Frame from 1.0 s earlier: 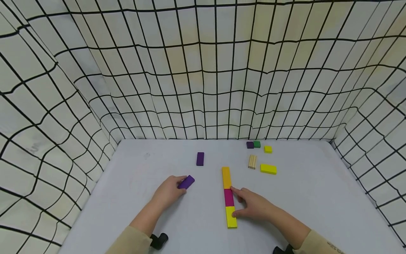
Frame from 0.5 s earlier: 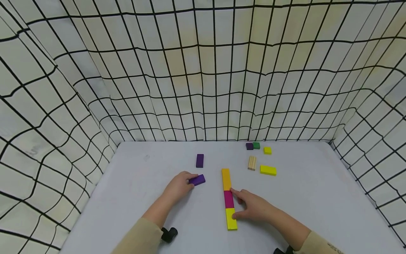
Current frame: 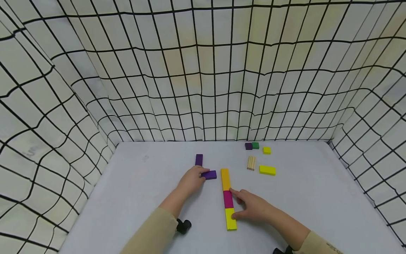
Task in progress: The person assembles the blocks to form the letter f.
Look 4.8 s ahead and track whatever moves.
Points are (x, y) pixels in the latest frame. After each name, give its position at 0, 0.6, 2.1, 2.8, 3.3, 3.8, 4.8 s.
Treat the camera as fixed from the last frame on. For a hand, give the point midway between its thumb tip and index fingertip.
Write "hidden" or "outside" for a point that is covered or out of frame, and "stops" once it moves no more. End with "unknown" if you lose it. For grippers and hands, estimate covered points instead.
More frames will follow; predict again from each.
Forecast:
right hand: (221, 203) (222, 203) (221, 203) (221, 203) (221, 203) (221, 200) (245, 170)

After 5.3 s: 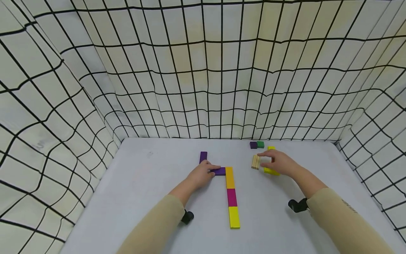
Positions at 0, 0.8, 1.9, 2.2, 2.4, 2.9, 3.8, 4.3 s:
ridged natural wood block: (256, 162) (255, 163) (248, 167) (244, 170) (243, 171) stops
right hand: (251, 160) (247, 160) (241, 168) (237, 170) (236, 171) (233, 170) stops

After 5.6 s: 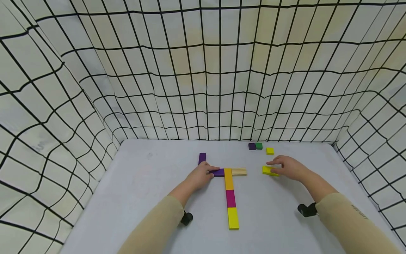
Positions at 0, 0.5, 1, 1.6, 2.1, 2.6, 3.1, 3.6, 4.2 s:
yellow rectangular block: (270, 171) (270, 171) (270, 172) (272, 172) (266, 169) (250, 161) (234, 158) (228, 159) (228, 160)
right hand: (260, 168) (259, 169) (259, 171) (260, 167) (255, 163) (239, 156) (225, 153) (220, 154) (221, 156)

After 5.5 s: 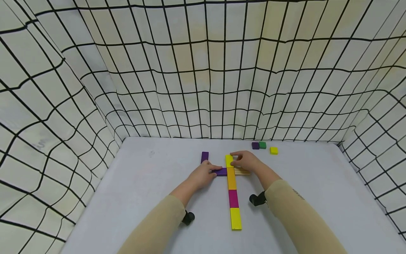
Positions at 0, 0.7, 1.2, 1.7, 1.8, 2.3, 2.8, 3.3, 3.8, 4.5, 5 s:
left hand: (211, 170) (211, 171) (211, 171) (211, 171) (211, 171) (212, 170) (212, 170) (213, 168) (205, 159) (198, 154) (199, 155)
right hand: (222, 159) (223, 157) (227, 159) (234, 164) (234, 165) (232, 169) stops

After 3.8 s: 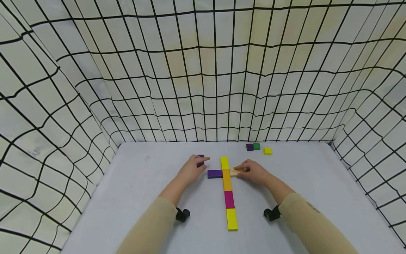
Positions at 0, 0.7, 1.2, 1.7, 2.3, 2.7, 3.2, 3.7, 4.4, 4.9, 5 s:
purple rectangular block: (200, 161) (200, 161) (201, 161) (208, 155) (213, 152) (218, 150) (221, 150) (225, 150) stops
left hand: (201, 162) (193, 157) (195, 157) (201, 153) (207, 151) (210, 149) (212, 148) (215, 149) stops

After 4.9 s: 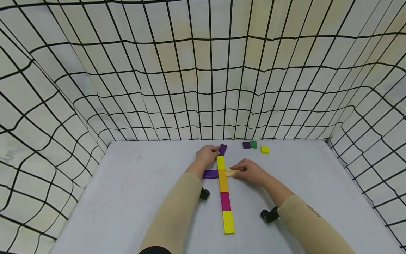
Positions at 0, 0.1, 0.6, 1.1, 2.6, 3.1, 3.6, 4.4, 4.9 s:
left hand: (212, 149) (212, 149) (211, 149) (205, 153) (205, 174) stops
right hand: (224, 171) (224, 171) (223, 172) (223, 172) (223, 171) (222, 170) (226, 166) (237, 149) (237, 146)

